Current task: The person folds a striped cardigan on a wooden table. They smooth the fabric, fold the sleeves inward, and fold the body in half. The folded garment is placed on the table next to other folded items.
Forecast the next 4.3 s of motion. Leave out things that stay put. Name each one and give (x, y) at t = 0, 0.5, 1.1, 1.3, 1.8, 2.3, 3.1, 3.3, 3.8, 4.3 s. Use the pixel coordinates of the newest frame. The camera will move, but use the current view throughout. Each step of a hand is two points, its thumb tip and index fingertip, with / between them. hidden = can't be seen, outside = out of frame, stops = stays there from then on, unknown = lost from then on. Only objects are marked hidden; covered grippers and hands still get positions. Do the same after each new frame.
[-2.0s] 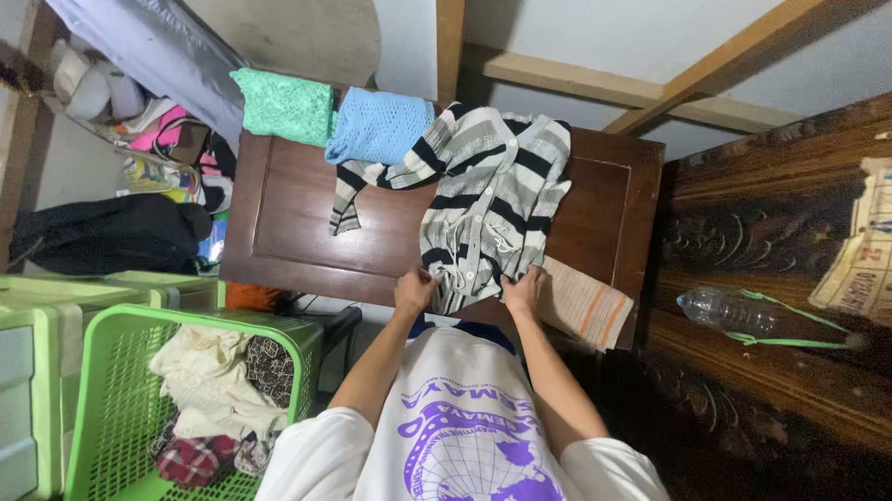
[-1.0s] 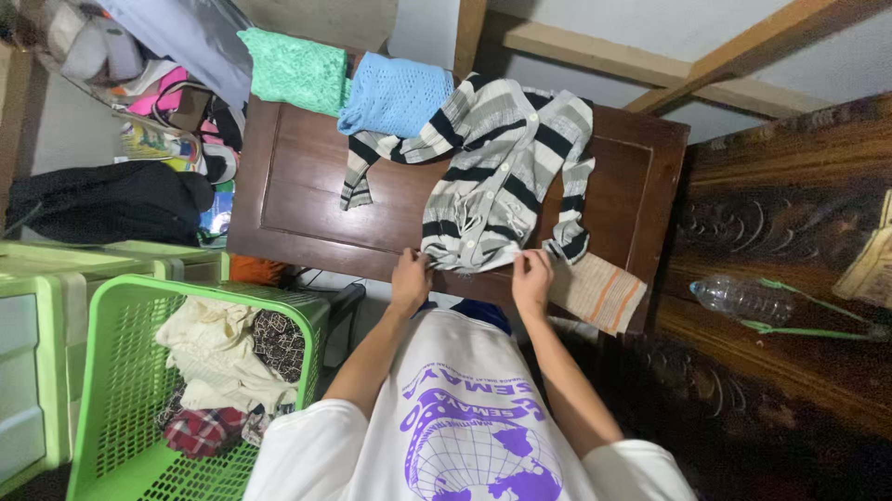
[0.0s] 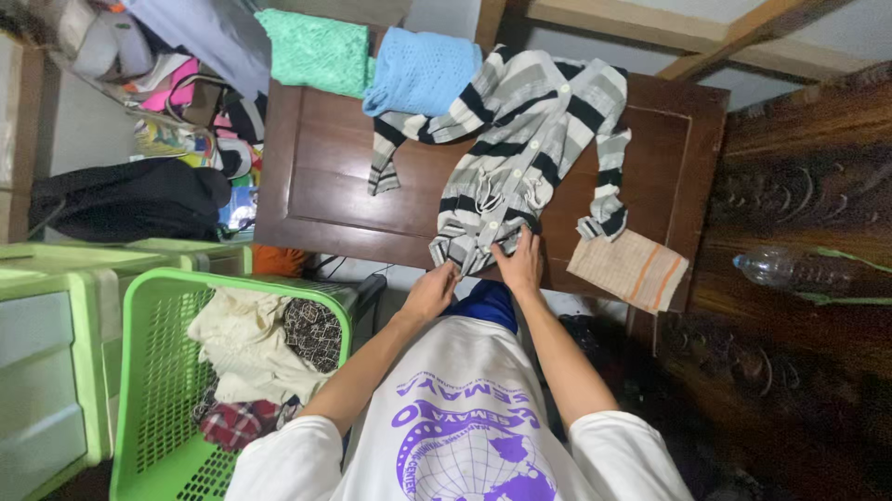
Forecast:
striped hooded cardigan: (521, 156) (531, 157) (541, 157) (529, 162) (527, 160) (529, 165) (523, 151) (529, 154) (547, 163) (536, 171)
left hand: (457, 278)/(454, 274) (464, 259)/(451, 234) (446, 247)/(453, 259) (433, 259)/(444, 269) (454, 270)/(447, 246) (433, 283)/(439, 268) (501, 256)/(493, 244) (498, 284)/(494, 266) (532, 244)/(519, 228) (630, 178)/(636, 187)
right hand: (496, 246)/(522, 226) (550, 240)/(548, 247) (522, 254)/(568, 232) (527, 256)/(560, 231) (555, 301)/(559, 291) (560, 289)/(562, 289) (601, 207)/(628, 193) (647, 197)/(657, 192) (731, 251)/(732, 241) (718, 263)/(710, 277)

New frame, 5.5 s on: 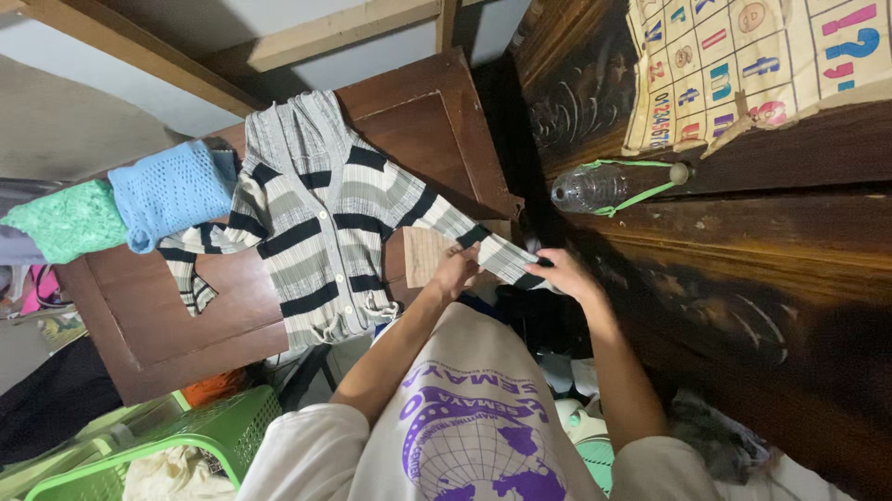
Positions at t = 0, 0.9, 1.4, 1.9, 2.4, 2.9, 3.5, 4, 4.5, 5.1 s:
striped hooded cardigan: (326, 237) (322, 234) (321, 226) (324, 230) (318, 235) (347, 238) (327, 249) (339, 242) (319, 249) (291, 245)
left hand: (477, 244)/(481, 248) (442, 220)/(427, 186) (440, 220)/(425, 183) (519, 242)/(514, 218) (501, 249)/(506, 220) (442, 289)/(419, 241) (315, 287)/(337, 285) (288, 334)/(284, 335) (231, 309)/(199, 316) (174, 378)/(164, 383)
right hand: (528, 267)/(531, 261) (570, 243)/(567, 242) (553, 282)/(551, 282) (567, 273)/(568, 263) (587, 259)/(588, 255) (478, 242)/(466, 244) (444, 191)/(457, 191) (419, 184)/(421, 182) (331, 224)/(332, 222) (281, 201)/(287, 208)

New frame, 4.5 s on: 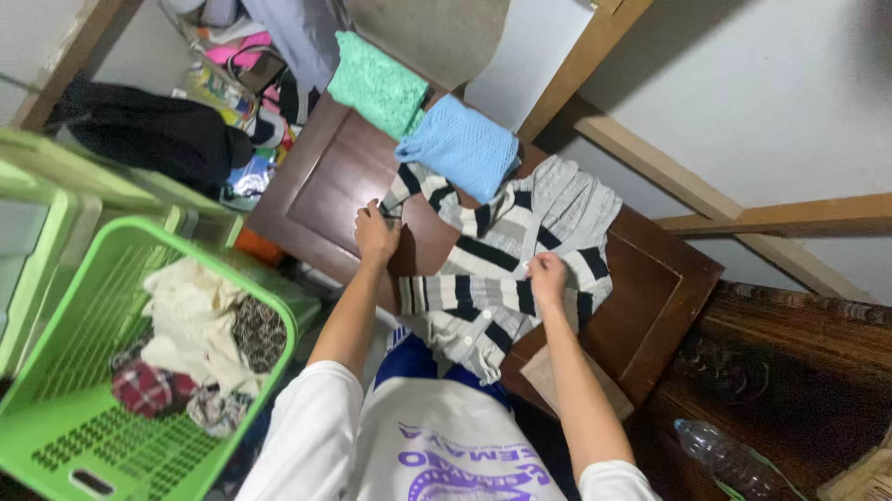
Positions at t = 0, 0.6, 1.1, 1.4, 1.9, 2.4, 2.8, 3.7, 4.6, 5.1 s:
striped hooded cardigan: (505, 264) (501, 246) (485, 246) (488, 244) (486, 247) (476, 241) (483, 243) (480, 249) (514, 264) (520, 264)
left hand: (399, 224)/(374, 202) (313, 225)/(304, 221) (274, 228)/(261, 214) (269, 224)/(264, 218) (312, 222)/(300, 224) (323, 229)/(319, 214) (333, 246)/(324, 230) (281, 175)/(270, 184) (552, 353)/(539, 325) (487, 328)/(454, 283)
right hand: (530, 257)/(530, 256) (519, 204)/(514, 210) (518, 175)/(524, 179) (534, 168)/(539, 170) (480, 201)/(494, 186) (487, 177)/(483, 168) (480, 174)/(483, 173) (492, 160)/(497, 161) (571, 360)/(571, 359) (569, 305)/(583, 279)

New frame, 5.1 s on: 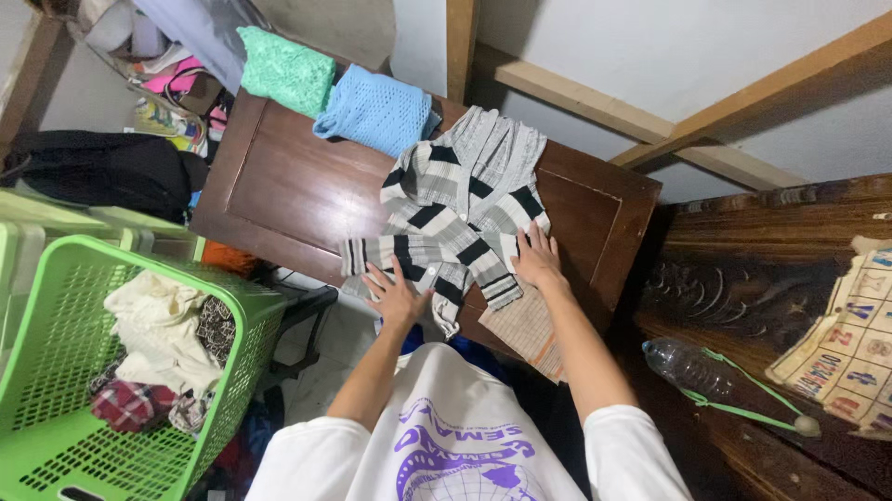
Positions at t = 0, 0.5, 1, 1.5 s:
striped hooded cardigan: (453, 225) (431, 227) (422, 227) (422, 227)
left hand: (433, 293)/(391, 256) (386, 286)/(350, 244) (392, 289)/(347, 262) (386, 261)/(360, 210)
right hand: (510, 256)/(520, 228) (525, 192)/(535, 198) (551, 167)/(554, 150) (599, 263)/(619, 256)

